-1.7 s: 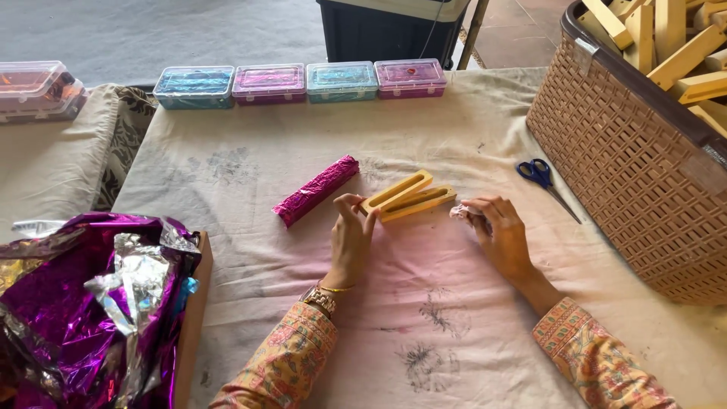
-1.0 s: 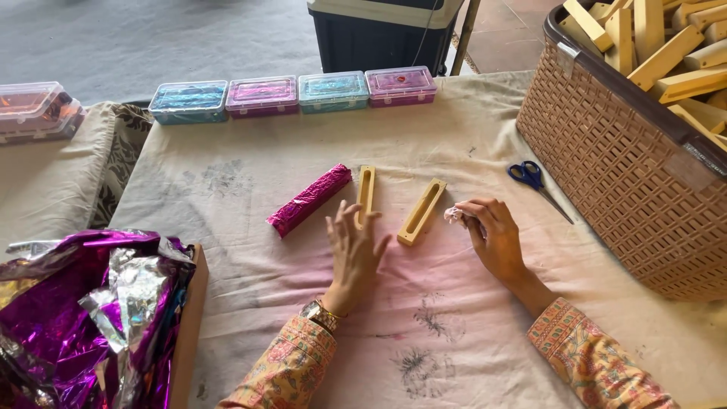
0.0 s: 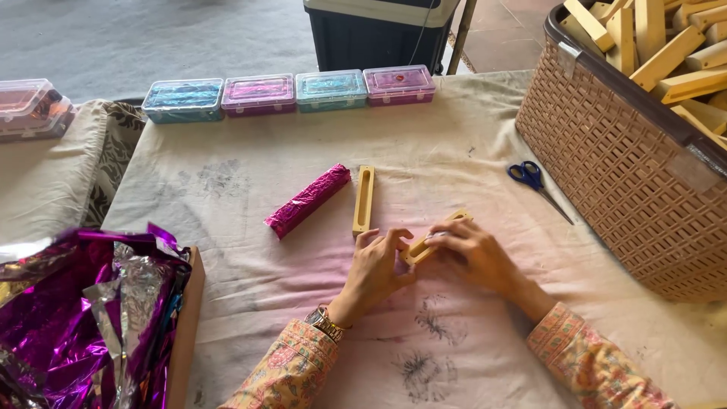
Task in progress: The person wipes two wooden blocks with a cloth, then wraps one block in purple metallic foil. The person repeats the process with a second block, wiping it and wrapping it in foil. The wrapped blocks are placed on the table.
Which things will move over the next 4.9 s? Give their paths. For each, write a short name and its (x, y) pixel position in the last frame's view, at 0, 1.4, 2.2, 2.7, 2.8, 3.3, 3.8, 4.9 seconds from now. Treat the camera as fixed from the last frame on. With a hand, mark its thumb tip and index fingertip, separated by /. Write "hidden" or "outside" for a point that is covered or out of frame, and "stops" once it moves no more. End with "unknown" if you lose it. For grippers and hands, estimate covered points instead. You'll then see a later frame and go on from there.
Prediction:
right hand: (443, 252)/(433, 238) (425, 256)/(416, 236) (438, 246)/(427, 233) (430, 255)/(423, 240) (421, 267)/(410, 247) (432, 255)/(424, 239) (429, 256)/(418, 239) (440, 237)/(428, 226)

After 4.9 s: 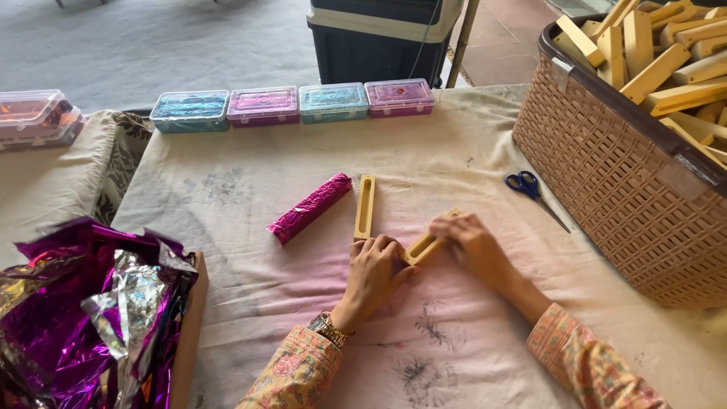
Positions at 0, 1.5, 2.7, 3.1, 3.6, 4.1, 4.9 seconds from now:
pale pink cloth: hidden hidden (434, 232) (443, 226) (410, 250) (431, 238) (407, 247)
left hand: (415, 270)/(399, 251) (412, 267)/(399, 248) (414, 267)/(397, 249) (413, 267)/(396, 248) (405, 261)/(401, 247) (403, 263)/(397, 236) (404, 263)/(403, 236)
right hand: (439, 244)/(427, 233) (439, 254)/(421, 244) (439, 251)/(427, 238) (450, 248)/(435, 233) (432, 254)/(416, 240) (437, 252)/(420, 240) (428, 263)/(412, 245)

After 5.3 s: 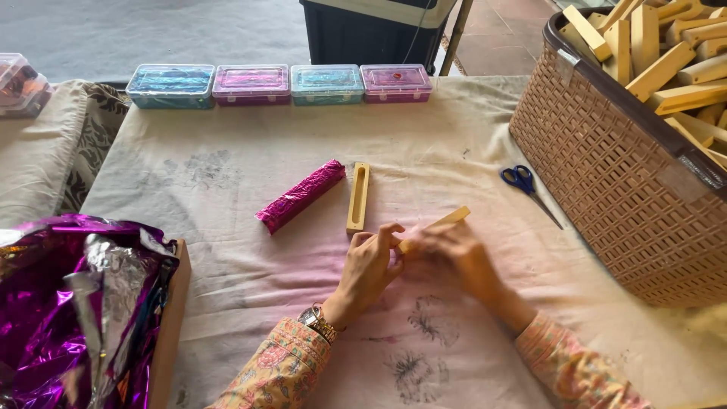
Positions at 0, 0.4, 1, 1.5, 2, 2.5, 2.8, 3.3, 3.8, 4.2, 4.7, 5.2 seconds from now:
pale pink cloth: (426, 228) (447, 216) (409, 248) (411, 247) (426, 239) (440, 231) (411, 252) (415, 248) (407, 250) (406, 250) (404, 250) hidden
left hand: (400, 255)/(399, 228) (404, 256)/(420, 239) (413, 262)/(410, 228) (409, 262)/(407, 227) (412, 263)/(406, 227) (411, 263)/(406, 228) (411, 264)/(408, 230) (413, 262)/(409, 238) (411, 255)/(403, 240) (408, 255)/(401, 232) stops
right hand: (437, 247)/(423, 232) (454, 233)/(443, 219) (423, 263)/(414, 246) (420, 267)/(413, 252) (424, 261)/(414, 248) (437, 248)/(430, 240) (424, 264)/(417, 251) (428, 262)/(423, 254) (428, 256)/(417, 242) (424, 259)/(416, 245) (421, 261)/(410, 247) (435, 250)/(418, 243)

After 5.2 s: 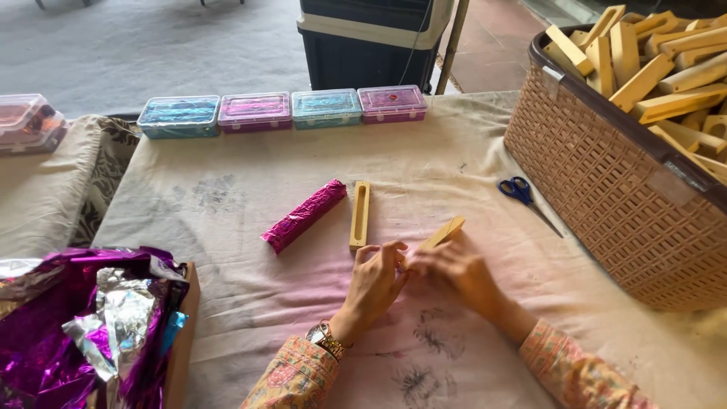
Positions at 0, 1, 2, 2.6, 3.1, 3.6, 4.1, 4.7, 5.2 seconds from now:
slotted wooden block: (435, 241) (434, 245) (428, 245) (424, 251) (424, 251) (422, 254) (423, 250) (425, 251) (419, 254)
slotted wooden block: (360, 215) (360, 215) (360, 215) (359, 215) (401, 221) (424, 240) (423, 242) stops
pale pink cloth: hidden hidden hidden (516, 216) (535, 222) stops
left hand: (409, 269)/(401, 246) (402, 264)/(397, 239) (397, 263)/(395, 236) (379, 248)/(375, 238) (361, 221)/(364, 216) (404, 248)/(392, 228) (400, 260)/(389, 241) (388, 264)/(383, 231) (381, 267)/(377, 226)
right hand: (435, 261)/(418, 255) (429, 261)/(419, 251) (437, 255)/(417, 245) (496, 227)/(486, 208) (440, 255)/(442, 221) (450, 251)/(447, 222) (452, 252)/(448, 221) (454, 253)/(447, 228) (452, 255)/(444, 229)

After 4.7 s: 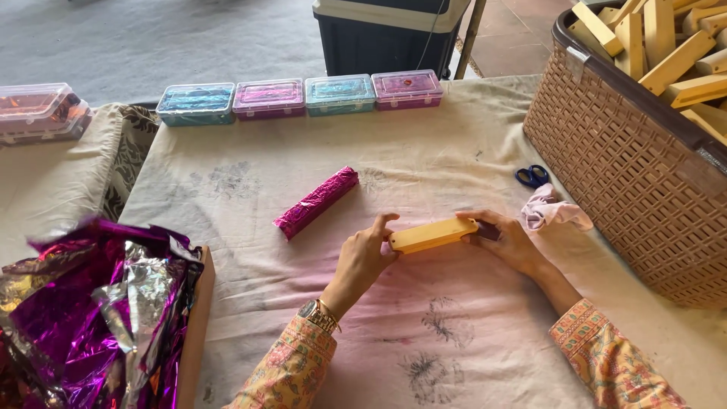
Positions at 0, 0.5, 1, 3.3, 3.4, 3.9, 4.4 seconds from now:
slotted wooden block: (435, 239) (428, 242) (427, 239) (419, 243) stops
slotted wooden block: (433, 231) (427, 234) (426, 232) (417, 233) stops
left hand: (398, 251)/(393, 218) (390, 254)/(387, 212) (385, 250)/(384, 210) outside outside (203, 397)/(129, 341) (94, 293)/(60, 302)
right hand: (466, 241)/(459, 215) (464, 243)/(456, 217) (465, 241)/(457, 216) (431, 277)/(423, 247) (404, 271)/(389, 230) (84, 356)/(38, 329) (150, 353)/(113, 325)

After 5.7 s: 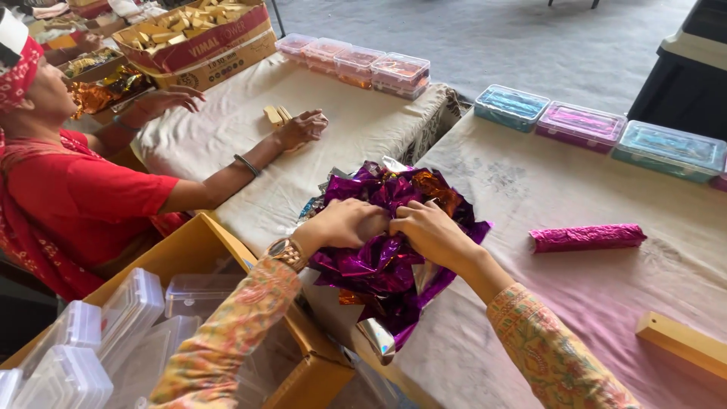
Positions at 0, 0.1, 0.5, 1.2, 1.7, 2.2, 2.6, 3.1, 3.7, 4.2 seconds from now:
slotted wooden block: (691, 351) (691, 351) (691, 351) (691, 351) (691, 351) (691, 351) (709, 372) outside (721, 357) outside
slotted wooden block: (694, 339) (694, 339) (694, 339) (694, 339) (694, 339) (694, 339) (714, 360) outside outside outside
purple and silver foil sheet: (398, 222) (397, 220) (402, 225) (489, 267) (695, 273) outside outside (695, 296) (687, 348) (706, 356)
left hand: (362, 245)/(382, 210) (364, 243)/(382, 208) (360, 244)/(379, 212) (358, 243)/(362, 223) (540, 240)/(516, 227) (721, 331)/(692, 313) (708, 293)/(687, 284) (679, 325)/(694, 322) outside/(696, 382) (672, 360)/(703, 345)
right hand: (407, 237)/(393, 234) (406, 237)/(398, 231) (418, 251)/(410, 244) (547, 280)/(541, 269) outside outside outside outside outside outside

